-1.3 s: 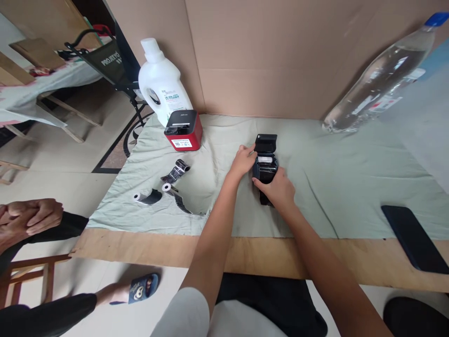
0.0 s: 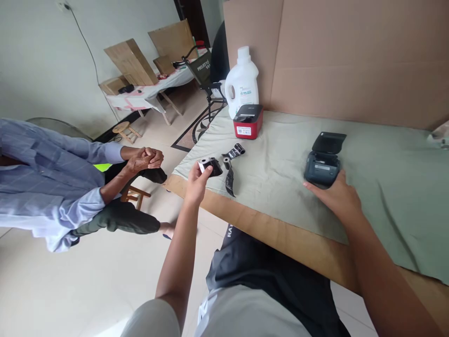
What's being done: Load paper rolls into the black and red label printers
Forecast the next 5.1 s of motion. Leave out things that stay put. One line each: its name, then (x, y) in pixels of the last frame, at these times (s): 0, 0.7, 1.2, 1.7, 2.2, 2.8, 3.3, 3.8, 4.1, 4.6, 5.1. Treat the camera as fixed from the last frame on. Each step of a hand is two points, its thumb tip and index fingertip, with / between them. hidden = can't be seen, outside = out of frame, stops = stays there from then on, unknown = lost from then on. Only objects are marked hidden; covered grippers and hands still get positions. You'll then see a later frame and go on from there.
thick white paper roll with black tail: (207, 167) (206, 163) (216, 167) stops
thin paper roll with long black tail: (227, 164) (227, 164) (227, 164) (227, 164) (227, 164) (241, 164) (327, 169) (338, 152) (328, 159) (323, 161) hidden
left hand: (213, 164)/(211, 165) (213, 165)/(206, 155) (220, 169)/(215, 161) (221, 170)/(216, 166) (225, 162)/(215, 155) (243, 168)/(246, 156) (325, 181)/(318, 158) (326, 187)/(319, 167) (331, 187)/(323, 170) (322, 186)/(320, 172) (322, 188)/(324, 183)
right hand: (305, 182)/(340, 172) (307, 182)/(338, 172) (307, 182)/(339, 172) (308, 183)/(340, 172) (308, 183)/(338, 172) (311, 175)/(330, 163) (320, 174)/(325, 167) (336, 156)/(330, 152) (326, 159)/(321, 154) (335, 146)/(339, 139) (337, 158)/(330, 152)

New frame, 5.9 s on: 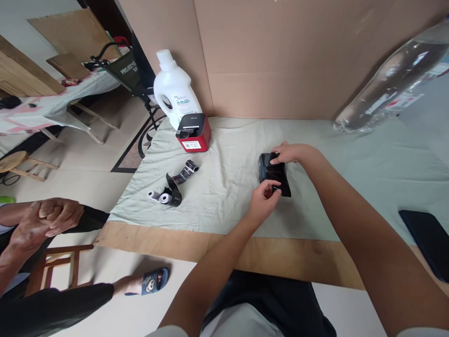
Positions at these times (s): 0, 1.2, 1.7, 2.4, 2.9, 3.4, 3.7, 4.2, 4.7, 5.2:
black label printer: (272, 170) (273, 170) (345, 148) (371, 148) (368, 147) stops
red label printer: (194, 133) (194, 133) (194, 133) (194, 133) (199, 134) (193, 135) (235, 136) (276, 165) stops
left hand: (282, 190)/(281, 186) (265, 188)/(260, 166) (326, 164)/(328, 143) (361, 161)/(353, 147) (212, 119)/(205, 111) (192, 128)/(191, 123) (216, 139)/(223, 126) (262, 172)/(260, 156) unknown
right hand: (267, 164)/(271, 158) (279, 181)/(276, 168) (344, 165)/(353, 141) (374, 159)/(379, 145) (296, 164)/(302, 166) unknown

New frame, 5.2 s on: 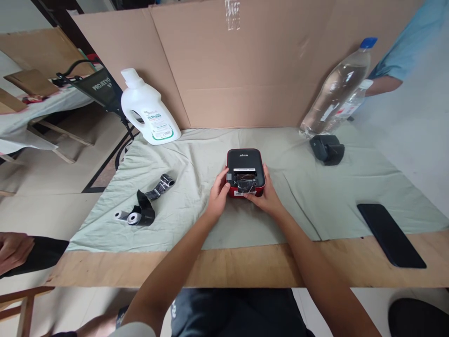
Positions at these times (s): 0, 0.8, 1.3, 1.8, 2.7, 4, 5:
thick white paper roll with black tail: (136, 217) (136, 217) (136, 217) (136, 217) (136, 217) (135, 219) (210, 169)
thin paper roll with short black tail: hidden hidden hidden hidden (245, 165) (175, 165) (175, 165)
left hand: (229, 182)/(229, 170) (229, 184)/(232, 178) (231, 180)/(231, 181) (232, 186)/(233, 172) (234, 186)/(229, 166) (233, 183)/(233, 166) (227, 182)/(222, 163)
right hand: (243, 194)/(261, 162) (243, 196)/(261, 163) (243, 195)/(260, 163) (257, 186)/(260, 162) (242, 174)/(243, 172) (113, 214)/(120, 211) (205, 185)/(213, 173)

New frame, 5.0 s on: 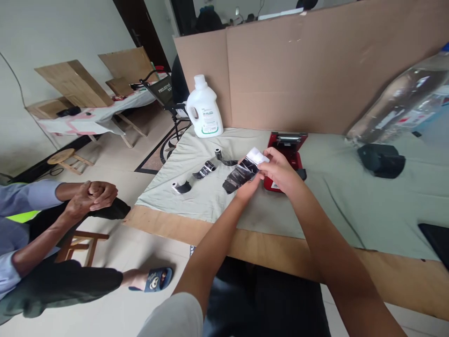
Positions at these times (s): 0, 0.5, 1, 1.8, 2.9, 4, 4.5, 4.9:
thick white paper roll with black tail: (256, 158) (260, 165) (268, 163) (281, 161) hidden hidden hidden hidden
left hand: (270, 172)/(267, 155) (269, 170)/(261, 157) (273, 177)/(260, 155) (277, 184)/(287, 182) (276, 185)/(291, 181) (274, 183)/(273, 162) (274, 182)/(272, 166) (270, 175)/(264, 160)
right hand: (256, 167)/(264, 159) (264, 170)/(265, 164) (270, 164)/(269, 165) (285, 160)/(277, 159) (301, 165)/(303, 161) (308, 162)/(296, 159) (303, 166)/(300, 158) (305, 165)/(299, 160)

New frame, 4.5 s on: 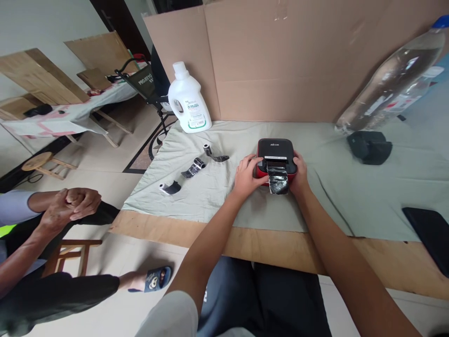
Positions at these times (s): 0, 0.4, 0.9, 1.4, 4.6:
red label printer: (276, 161) (276, 162) (275, 163) (276, 162) (199, 135)
thin paper roll with short black tail: (208, 150) (208, 150) (210, 150) (191, 176) (189, 180)
left hand: (265, 176)/(263, 160) (260, 170)/(254, 154) (209, 152)/(212, 146) (188, 182)/(195, 175) (228, 223)/(231, 205)
right hand: (293, 158)/(290, 150) (295, 157)/(289, 152) (294, 157)/(290, 152) (295, 157)/(291, 160) unknown

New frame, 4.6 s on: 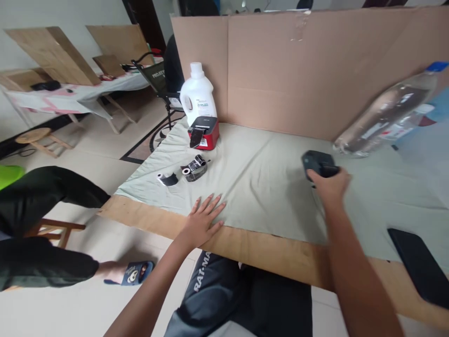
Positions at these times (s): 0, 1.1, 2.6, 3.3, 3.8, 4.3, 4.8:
left hand: (222, 221)/(227, 204) (222, 221)/(226, 204) (262, 171)/(263, 163) (263, 170)/(264, 164) (264, 171)/(264, 164) (261, 173)/(266, 168) (259, 169)/(265, 158)

